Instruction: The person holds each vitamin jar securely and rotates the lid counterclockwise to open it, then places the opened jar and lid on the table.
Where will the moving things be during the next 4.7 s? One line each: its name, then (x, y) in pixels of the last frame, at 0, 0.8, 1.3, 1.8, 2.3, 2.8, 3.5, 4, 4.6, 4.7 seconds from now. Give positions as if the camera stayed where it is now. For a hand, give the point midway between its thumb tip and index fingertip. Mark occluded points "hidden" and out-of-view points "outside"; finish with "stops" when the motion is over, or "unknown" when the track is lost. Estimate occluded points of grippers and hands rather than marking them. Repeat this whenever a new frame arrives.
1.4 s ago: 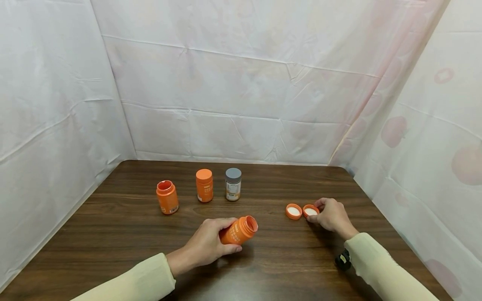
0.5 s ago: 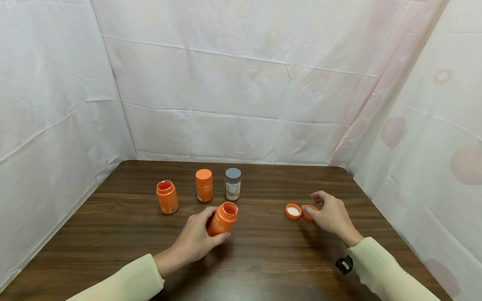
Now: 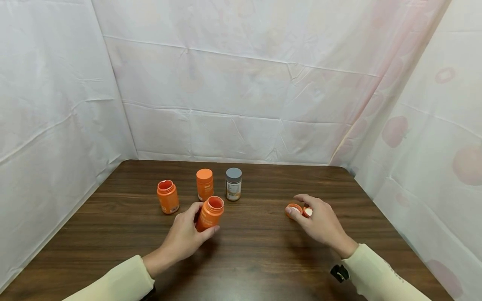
orange vitamin jar: (210, 214) (191, 211) (180, 213) (168, 213) (165, 213) stops
left hand: (211, 219) (189, 214) (176, 217) (164, 218) (159, 218) (160, 206) (177, 189) (195, 187) (200, 184) (201, 184)
right hand: (289, 205) (268, 225) (267, 228) stops

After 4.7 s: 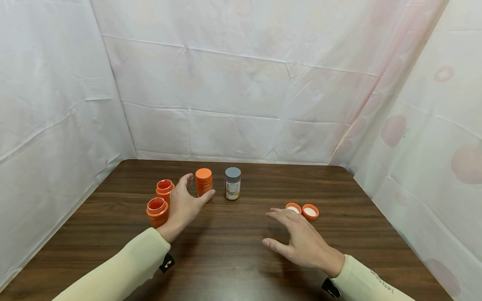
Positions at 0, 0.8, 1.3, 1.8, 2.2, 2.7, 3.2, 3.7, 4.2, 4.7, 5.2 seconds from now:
orange vitamin jar: (205, 187) (204, 187) (204, 186) (204, 186) (204, 186) (204, 187) (209, 191) (213, 196) (219, 206) (226, 216) (232, 223)
orange jar lid: (203, 174) (203, 174) (203, 174) (204, 174) (202, 174) (204, 174) (209, 177) (214, 183) (222, 192) (231, 202) (239, 213)
left hand: (199, 183) (200, 182) (201, 182) (201, 182) (202, 183) (202, 183) (207, 186) (212, 193) (220, 201) (229, 212) (236, 221)

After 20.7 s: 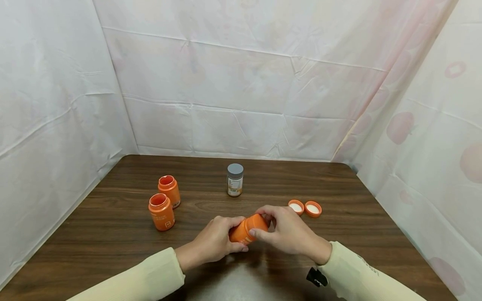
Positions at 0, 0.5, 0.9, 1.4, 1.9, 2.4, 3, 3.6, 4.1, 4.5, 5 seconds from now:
orange vitamin jar: (241, 232) (242, 232) (242, 232) (243, 231) (244, 231) (244, 232) (245, 232) (244, 232) (240, 226) (231, 219) (220, 211)
orange jar lid: (257, 224) (258, 224) (261, 224) (265, 223) (270, 225) (274, 228) (276, 228) (278, 231) (287, 229) (294, 229) (302, 227)
left hand: (249, 243) (249, 243) (249, 243) (249, 241) (249, 241) (249, 241) (250, 241) (249, 241) (243, 232) (233, 223) (222, 216)
right hand: (251, 228) (253, 228) (256, 228) (261, 228) (268, 229) (272, 231) (272, 232) (277, 236) (288, 235) (295, 234) (303, 231)

